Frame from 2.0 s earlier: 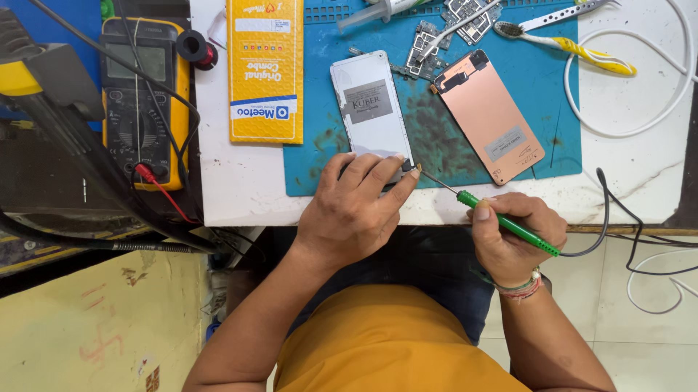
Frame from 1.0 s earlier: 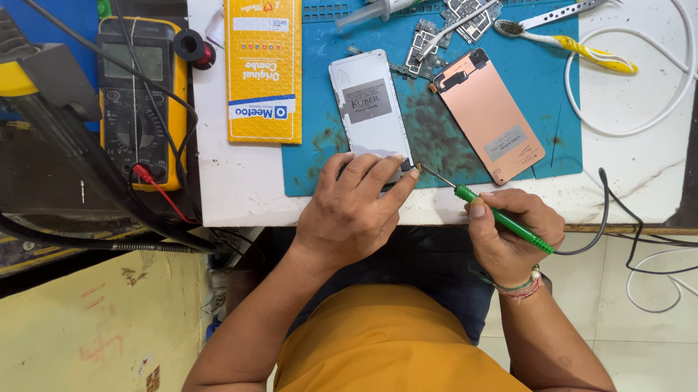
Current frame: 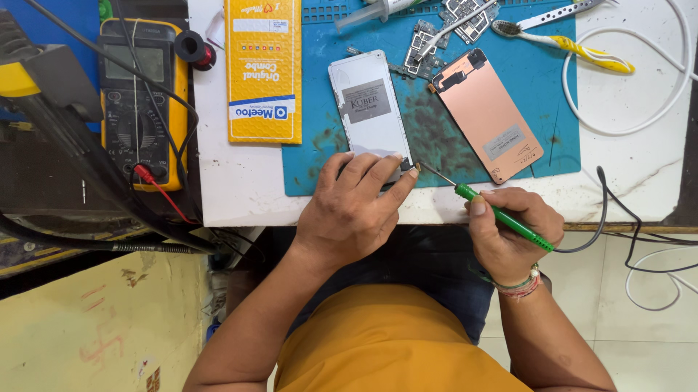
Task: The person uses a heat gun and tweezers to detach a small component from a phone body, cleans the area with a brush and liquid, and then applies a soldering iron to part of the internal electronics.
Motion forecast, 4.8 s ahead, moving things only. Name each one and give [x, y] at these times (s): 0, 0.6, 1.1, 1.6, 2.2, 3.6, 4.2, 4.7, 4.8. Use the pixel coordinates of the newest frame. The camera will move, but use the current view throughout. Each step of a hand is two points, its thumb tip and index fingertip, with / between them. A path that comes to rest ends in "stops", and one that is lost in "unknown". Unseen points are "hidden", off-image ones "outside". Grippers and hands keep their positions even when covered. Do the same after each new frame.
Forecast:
green soldering iron: [487, 209] [486, 209] [489, 209] [558, 208] hidden hidden hidden hidden hidden
left hand: [394, 197]/[412, 170] [394, 199]/[412, 169] [394, 197]/[413, 170] [392, 201]/[416, 173] [397, 198]/[414, 172] [393, 200]/[397, 167] [321, 269]/[328, 256] [322, 275]/[326, 263] [320, 275]/[324, 263]
right hand: [479, 197]/[490, 195] [476, 198]/[488, 197] [481, 197]/[492, 196] [557, 188]/[560, 192] [671, 49]/[689, 47] [350, 35]/outside [347, 8]/outside [334, 13]/outside [330, 38]/outside

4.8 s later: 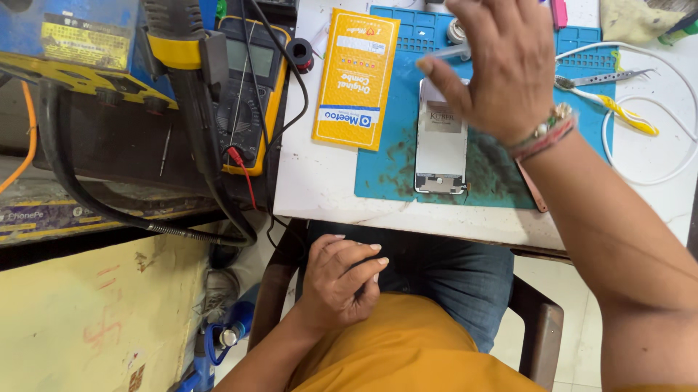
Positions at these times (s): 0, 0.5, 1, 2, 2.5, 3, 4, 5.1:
black and yellow heat gun: [176, 52] [176, 52] [176, 52] [335, 214] [496, 292] [502, 290] [320, 244] [466, 145]
white phone display panel: [442, 136] [442, 136] [442, 136] [442, 136] [442, 136] [442, 136] [427, 163] [430, 173]
left hand: [372, 275]/[382, 263] [337, 257]/[342, 247] [247, 201]/[203, 184] [298, 278]/[264, 262] [194, 201]/[157, 191] [175, 138]/[118, 106] [251, 349]/[242, 293] [476, 57]/[456, 79]
right hand: [432, 64]/[458, 20] [432, 61]/[453, 26] [429, 10]/outside [371, 304]/[367, 302] [425, 301]/[417, 294] [429, 301]/[424, 295] [395, 229]/[454, 182] [636, 100]/[639, 92]

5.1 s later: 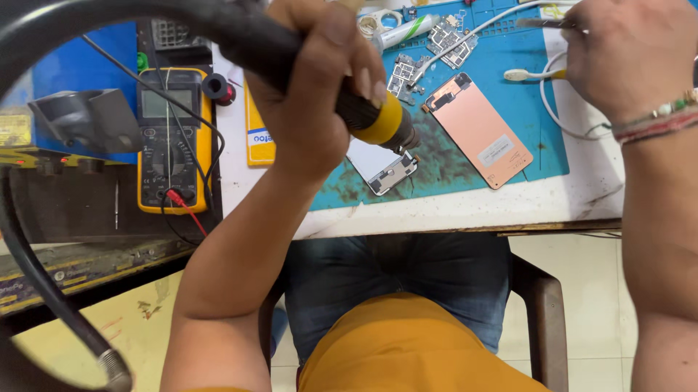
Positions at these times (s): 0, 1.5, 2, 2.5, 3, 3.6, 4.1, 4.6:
black and yellow heat gun: [377, 120] [377, 102] [376, 102] [376, 109] [375, 120] stops
curved metal tweezers: [562, 24] [459, 181] [459, 182] [457, 187] [457, 190] stops
left hand: [331, 30]/[333, 57] [366, 61]/[354, 90] [365, 58]/[353, 86] [360, 56]/[349, 79] [358, 62]/[347, 88] [365, 65]/[349, 92] [367, 67]/[351, 95] [360, 66]/[348, 91]
right hand: [581, 39]/[581, 30] [442, 175]/[450, 163] [441, 176]/[449, 163] [439, 180]/[448, 168] [439, 181]/[447, 170] stops

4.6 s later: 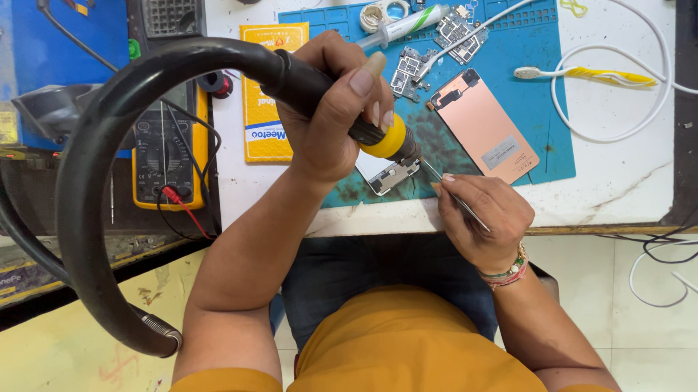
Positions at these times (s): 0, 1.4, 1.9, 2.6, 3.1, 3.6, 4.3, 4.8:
black and yellow heat gun: [383, 135] [74, 284] [42, 84] [59, 106] stops
curved metal tweezers: [457, 197] [461, 230] [462, 228] [458, 223] [462, 219] [467, 212] [466, 206] [468, 193]
flux syringe with green label: [401, 28] [401, 28] [401, 28] [401, 28] [362, 36] [339, 172] [353, 181] [358, 189]
left hand: [369, 72]/[355, 96] outside/[84, 302] [47, 170]/[75, 141] [358, 121]/[348, 110] [363, 58]/[360, 31] [325, 183]/[320, 159] [331, 189]/[328, 172] [332, 192]/[331, 175]
right hand: [440, 186]/[447, 177] [439, 210]/[451, 212] [440, 211]/[449, 209] [439, 208]/[450, 205] [443, 205]/[455, 200] [441, 201]/[456, 192] [437, 191]/[447, 183] [443, 189]/[450, 174]

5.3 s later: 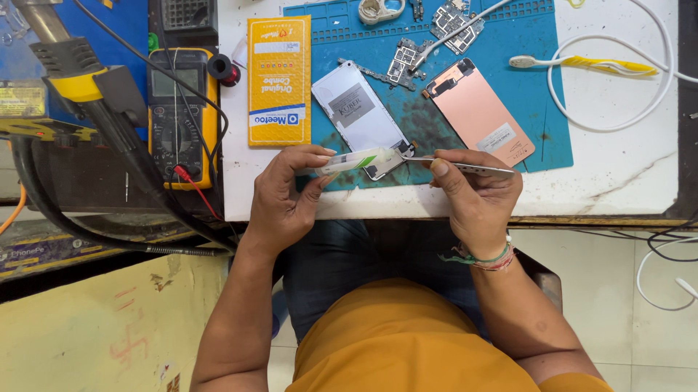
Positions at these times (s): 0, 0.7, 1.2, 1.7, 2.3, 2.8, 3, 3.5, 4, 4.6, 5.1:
curved metal tweezers: [460, 166] [461, 168] [455, 166] [452, 165] [453, 166] [455, 167] [455, 169] [465, 175] [461, 184] [463, 189] [548, 174]
flux syringe with green label: [346, 162] [320, 99] [320, 99] [320, 99] [320, 99] [320, 99] [320, 99] [320, 99] [300, 53] [249, 12] [249, 12]
left hand: [326, 179]/[321, 160] [391, 170]/[389, 144] [389, 171]/[404, 147] [389, 171]/[404, 146] [389, 171]/[404, 146] [391, 173]/[404, 147] [392, 173]/[405, 148] [373, 160]/[358, 132] [313, 72]/[295, 43] [392, 185]/[345, 128] [372, 181]/[353, 127]
right hand: [438, 164]/[440, 153] [440, 161]/[448, 152] [435, 157]/[443, 150] [433, 156]/[441, 149] [434, 158]/[441, 151] [436, 157]/[443, 151] [438, 158]/[444, 152] [445, 161]/[453, 158] [442, 171]/[452, 165] [444, 178]/[455, 168] [528, 169]/[540, 155]

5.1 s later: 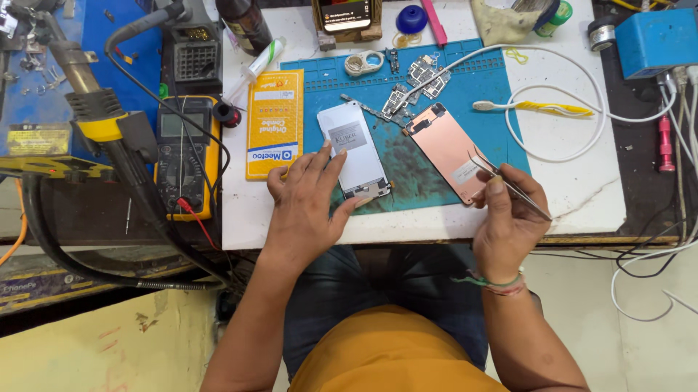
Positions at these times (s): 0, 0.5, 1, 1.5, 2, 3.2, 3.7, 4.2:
curved metal tweezers: [511, 187] [491, 201] [481, 198] [476, 199] [474, 196] [472, 191] [456, 199] [442, 213]
copper phone display panel: [453, 152] [460, 146] [460, 136] stops
left hand: [360, 201]/[341, 154] [385, 199]/[349, 144] [377, 204]/[359, 150] [374, 203]/[361, 154] [375, 202]/[361, 155] stops
right hand: [494, 184]/[504, 171] [475, 191]/[481, 187] [462, 188]/[470, 181] [459, 189]/[467, 182] [457, 187]/[466, 181] [452, 181]/[460, 175] [449, 193]/[443, 179] [446, 213]/[427, 196]

